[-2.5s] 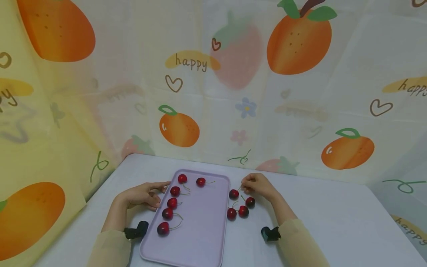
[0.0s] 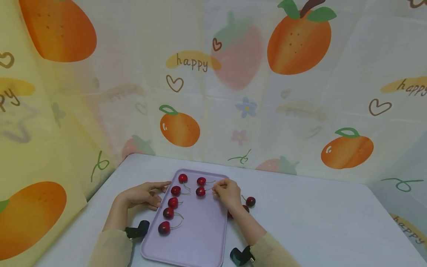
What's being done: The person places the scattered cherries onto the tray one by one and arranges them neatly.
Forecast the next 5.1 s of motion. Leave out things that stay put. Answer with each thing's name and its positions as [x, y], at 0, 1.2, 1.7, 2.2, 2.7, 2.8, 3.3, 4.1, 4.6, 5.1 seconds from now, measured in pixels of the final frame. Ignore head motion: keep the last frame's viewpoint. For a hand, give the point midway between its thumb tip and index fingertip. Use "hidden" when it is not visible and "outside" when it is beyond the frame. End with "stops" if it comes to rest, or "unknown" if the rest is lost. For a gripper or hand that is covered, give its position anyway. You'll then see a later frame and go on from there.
right hand: [211, 186] [209, 188] [213, 186] [223, 181] [237, 180] [239, 181] [242, 190] [240, 195] [241, 194] [242, 190]

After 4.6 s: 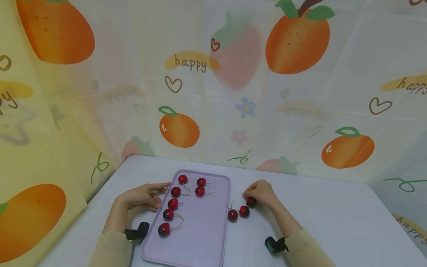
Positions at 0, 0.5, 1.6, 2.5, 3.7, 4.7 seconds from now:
red cherry with stem: [251, 202] [251, 200] [241, 189] [222, 189] [199, 197] [196, 201]
right hand: [241, 195] [242, 191] [245, 181] [229, 186] [204, 196] [203, 201]

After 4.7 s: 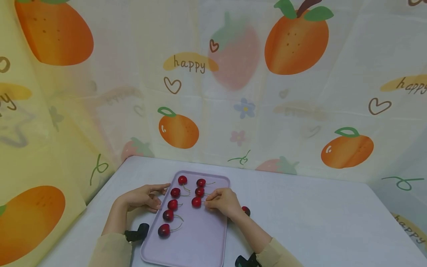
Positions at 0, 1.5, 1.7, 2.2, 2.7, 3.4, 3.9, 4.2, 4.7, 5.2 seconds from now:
right hand: [202, 202] [221, 191] [224, 191] [229, 195] [228, 199] [227, 201] [227, 201] [227, 200] [226, 202] [228, 197]

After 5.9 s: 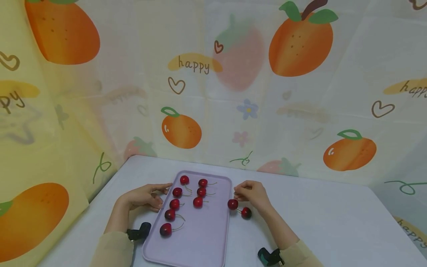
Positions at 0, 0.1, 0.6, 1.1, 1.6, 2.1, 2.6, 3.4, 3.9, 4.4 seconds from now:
red cherry with stem: [233, 204] [231, 205] [217, 212] [207, 207] [204, 209] [203, 211] [201, 211] [195, 212] stops
right hand: [231, 189] [230, 190] [220, 196] [216, 202] [214, 206] [214, 210] [212, 214] [204, 215] [203, 212] [217, 197]

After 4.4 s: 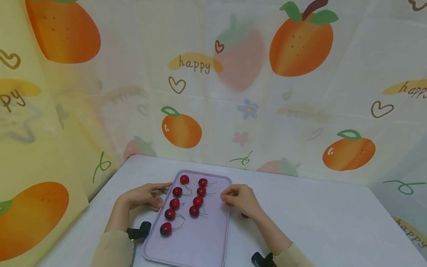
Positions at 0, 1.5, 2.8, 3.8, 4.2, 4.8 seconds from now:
red cherry with stem: [246, 215] [248, 214] [240, 202] [218, 205] [214, 217] [206, 223]
right hand: [217, 197] [234, 206] [239, 189] [227, 200] [222, 211] [216, 220]

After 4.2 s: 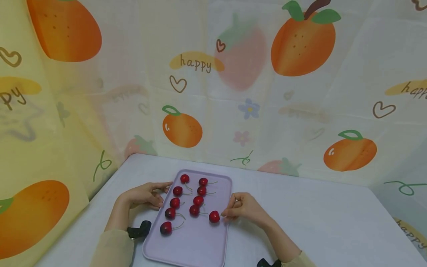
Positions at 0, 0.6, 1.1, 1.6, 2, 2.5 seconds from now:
red cherry with stem: [214, 217] [206, 223] [199, 226] [193, 223] stops
right hand: [222, 211] [216, 219] [211, 221] [204, 223] stops

